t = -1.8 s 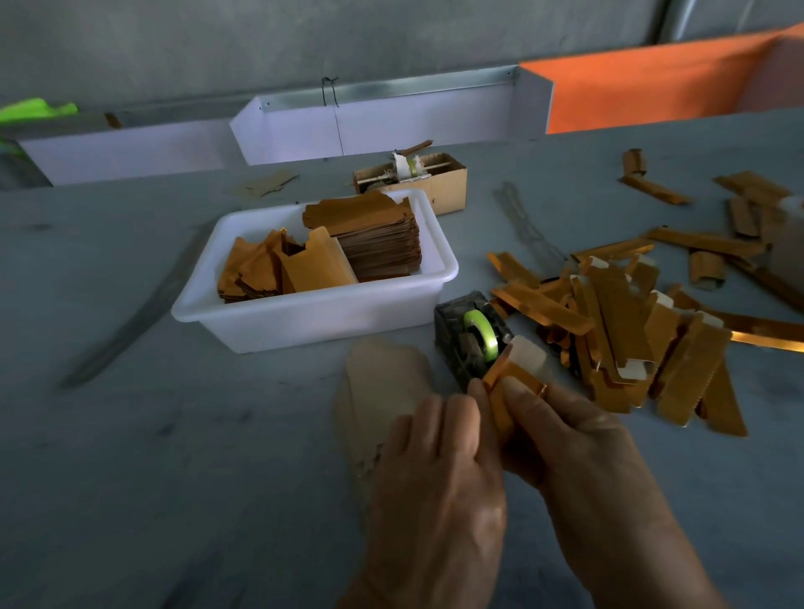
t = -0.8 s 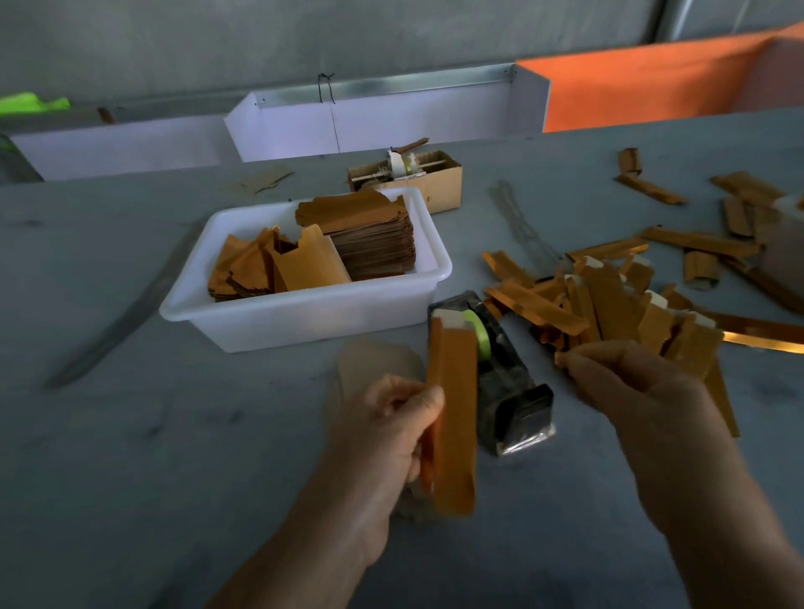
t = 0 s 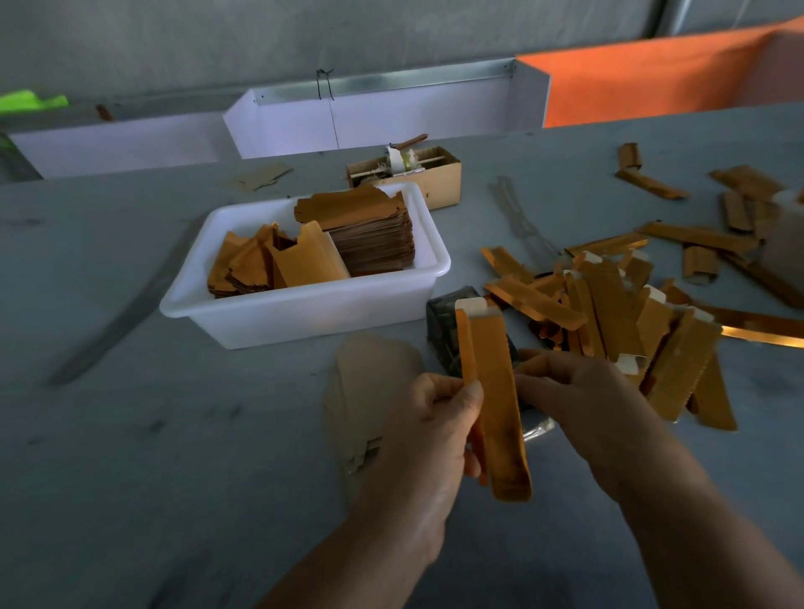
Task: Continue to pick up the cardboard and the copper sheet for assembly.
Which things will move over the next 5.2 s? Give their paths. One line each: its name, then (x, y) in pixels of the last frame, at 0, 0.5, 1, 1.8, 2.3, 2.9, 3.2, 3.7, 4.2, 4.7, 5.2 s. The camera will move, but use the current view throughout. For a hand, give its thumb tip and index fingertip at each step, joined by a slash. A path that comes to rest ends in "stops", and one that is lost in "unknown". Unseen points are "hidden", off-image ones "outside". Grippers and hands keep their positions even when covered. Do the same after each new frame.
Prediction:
copper-foil cardboard box blank: (494, 399) (493, 398) (513, 401) (512, 414) (515, 412) (504, 375) (501, 398) (603, 327) (596, 318) (508, 313) (508, 313)
copper-foil cardboard box blank: (377, 377) (377, 377) (377, 377) (377, 377) (377, 377) (377, 377) (377, 377) (377, 377) (376, 396) (351, 374) (428, 397)
left hand: (476, 377)/(482, 399) (476, 378)/(485, 401) (498, 377)/(500, 395) (505, 398)/(517, 401) (508, 396)/(522, 413) (483, 383)/(498, 393) (486, 389)/(490, 376) (400, 390)/(344, 354) (375, 399)/(326, 359) (349, 374)/(354, 360) (445, 414)/(440, 385)
right hand: (503, 376)/(499, 385) (528, 398)/(525, 411) (522, 410)/(522, 415) (512, 405)/(491, 384) (502, 398)/(519, 325) (486, 393)/(547, 332) (488, 393)/(485, 379) (626, 309)/(627, 304) (567, 350)/(561, 326) (517, 381)/(502, 363) (461, 410)/(453, 405)

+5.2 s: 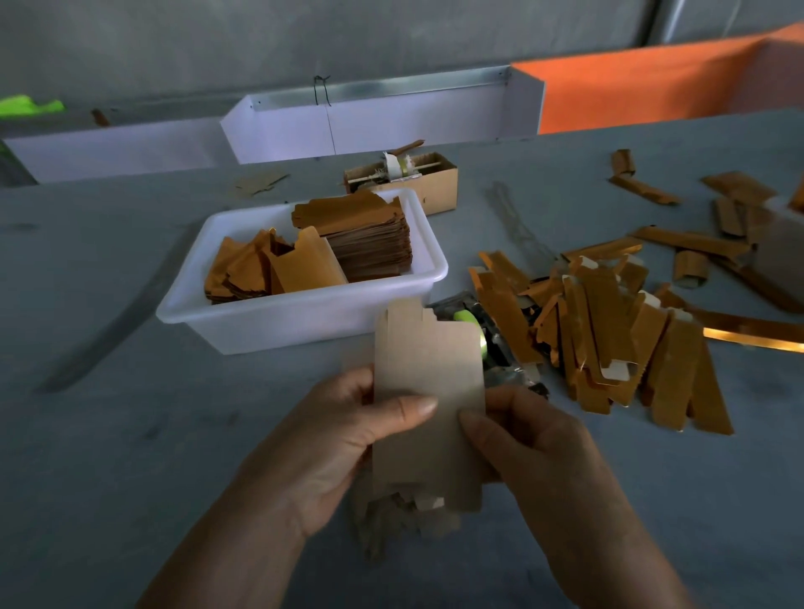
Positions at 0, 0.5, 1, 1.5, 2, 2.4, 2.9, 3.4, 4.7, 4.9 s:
copper-foil cardboard box blank: (427, 404) (437, 431) (441, 429) (470, 480) (490, 421) (475, 442) (451, 418) (485, 412) (508, 399) (510, 398)
left hand: (443, 420)/(438, 390) (450, 407)/(444, 390) (463, 399)/(471, 417) (472, 436)/(468, 439) (437, 457)/(444, 394) (447, 452)/(463, 432) (446, 394)/(452, 415) (468, 397)/(472, 409) (491, 380)/(497, 389) (495, 378)/(502, 387)
right hand: (459, 415)/(451, 410) (457, 418)/(476, 414) (449, 430)/(444, 412) (476, 413)/(463, 414) (477, 408)/(463, 404) (481, 406)/(472, 398) (552, 347)/(518, 366) (507, 375)/(501, 385) (521, 409)/(516, 413) (529, 408)/(530, 411)

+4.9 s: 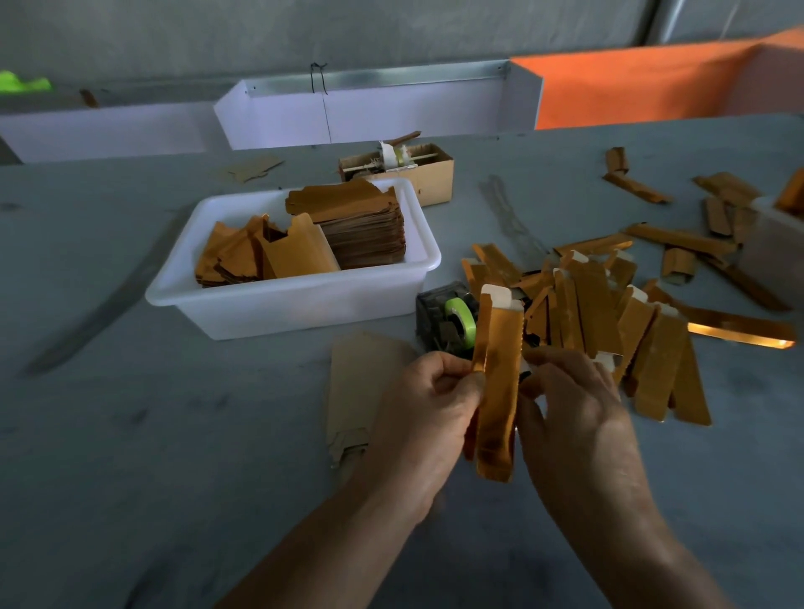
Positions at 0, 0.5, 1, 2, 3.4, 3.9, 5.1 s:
copper-foil cardboard box blank: (498, 383) (504, 388) (495, 406) (481, 373) (596, 366) stops
copper-foil cardboard box blank: (366, 380) (366, 380) (366, 380) (366, 380) (384, 367) (427, 393) (458, 429)
left hand: (484, 365)/(491, 375) (491, 377)/(500, 387) (489, 400)/(503, 404) (466, 378)/(477, 391) (367, 388)/(379, 381) (451, 390)/(439, 376) (456, 411)/(450, 404)
right hand: (517, 396)/(517, 398) (541, 394)/(522, 380) (494, 392)/(502, 316) (480, 406)/(512, 341) (522, 358)/(517, 337) (461, 397)/(452, 395) (482, 395)/(451, 391)

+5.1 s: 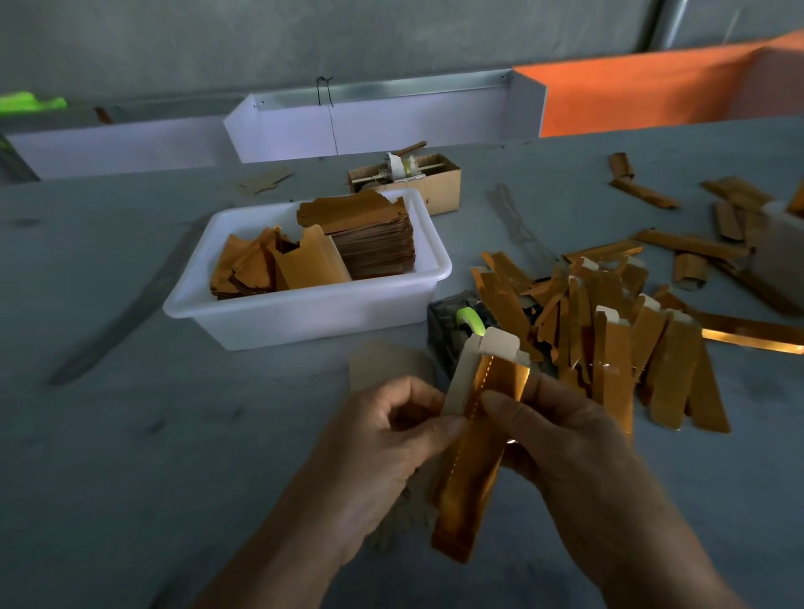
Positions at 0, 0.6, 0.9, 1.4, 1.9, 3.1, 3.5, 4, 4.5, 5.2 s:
copper-foil cardboard box blank: (477, 439) (492, 401) (492, 421) (464, 406) (492, 391) (506, 386) (506, 384) (509, 412) (505, 427) (509, 418)
left hand: (473, 421)/(466, 414) (472, 464)/(465, 430) (471, 442)/(490, 406) (450, 397)/(454, 411) (473, 383)/(480, 391) (493, 372)/(499, 382) (492, 366)/(501, 376) (501, 394)/(506, 403) (499, 410)/(511, 421) (492, 405)/(502, 426)
right hand: (499, 404)/(467, 401) (481, 392)/(465, 390) (488, 387)/(487, 404) (563, 350)/(556, 355) (507, 375)/(503, 382) (526, 401)/(526, 411) (541, 405)/(538, 404) (519, 406)/(500, 403) (500, 413)/(508, 340) (482, 396)/(533, 366)

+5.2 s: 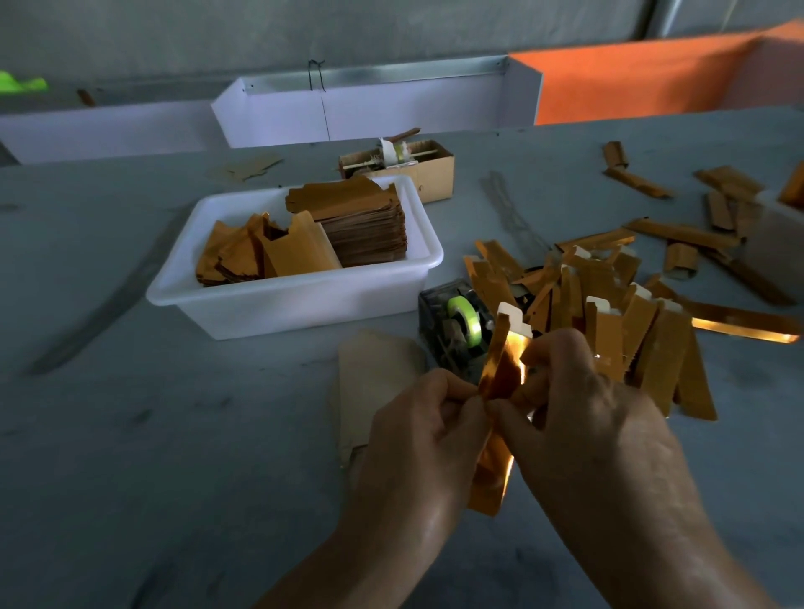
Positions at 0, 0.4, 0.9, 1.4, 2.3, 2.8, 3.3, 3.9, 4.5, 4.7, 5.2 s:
copper-foil cardboard box blank: (500, 404) (483, 400) (579, 317) (574, 329) (504, 295) stops
copper-foil cardboard box blank: (374, 373) (374, 373) (374, 373) (390, 392) (433, 381) (429, 369) (461, 421) (480, 394) (504, 404) (483, 433) (471, 417)
left hand: (483, 392)/(493, 413) (468, 381)/(482, 399) (375, 358)/(339, 356) (373, 384)/(350, 368) (461, 383)/(440, 352) (462, 383)/(456, 374) (469, 405)/(488, 397) (453, 417)/(458, 375) (484, 487)/(492, 420) (470, 433)/(469, 426) (465, 409)/(468, 419)
right hand: (473, 383)/(525, 352) (480, 405)/(481, 384) (584, 301)/(578, 291) (589, 340)/(595, 310) (464, 391)/(460, 370) (462, 383)/(461, 379) (493, 381)/(477, 367) (473, 379)/(461, 385) (482, 379)/(474, 389) (483, 379)/(480, 395) (552, 328)/(512, 352)

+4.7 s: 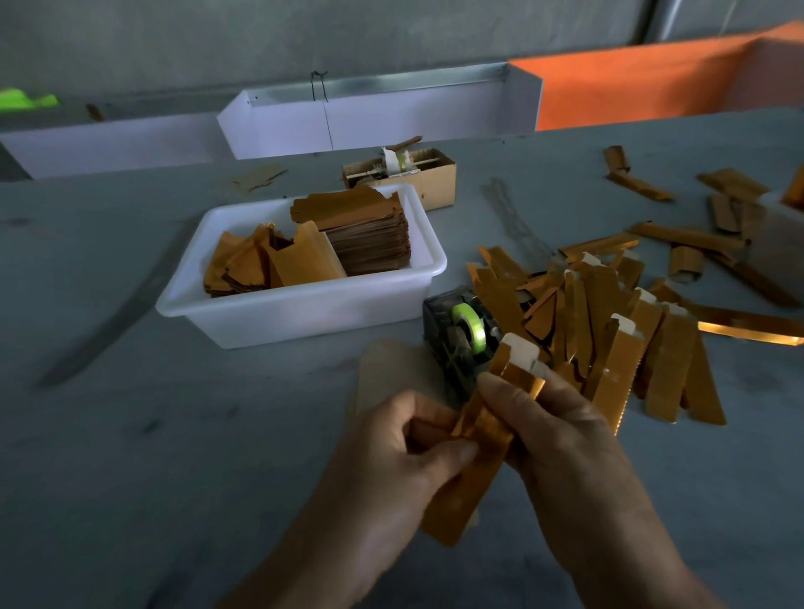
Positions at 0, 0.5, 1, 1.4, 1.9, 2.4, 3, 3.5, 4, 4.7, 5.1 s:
copper-foil cardboard box blank: (486, 442) (477, 428) (489, 398) (504, 394) (499, 393) (514, 389) (514, 389) (507, 403) (508, 408) (512, 371) (513, 406)
left hand: (475, 440)/(474, 433) (470, 416)/(473, 427) (472, 376)/(476, 391) (485, 374)/(492, 390) (481, 374)/(485, 388) (504, 360)/(505, 370) (502, 368)/(505, 374) (510, 390)/(510, 389) (529, 397)/(522, 402) (490, 388)/(499, 399) (499, 396)/(511, 402)
right hand: (487, 387)/(484, 402) (554, 335)/(515, 359) (504, 369)/(503, 374) (503, 363)/(495, 372) (522, 385)/(525, 395) (520, 398)/(522, 409) (558, 378)/(552, 383) (514, 394)/(509, 350) (506, 401)/(532, 351) (486, 390)/(542, 365) (499, 396)/(502, 392)

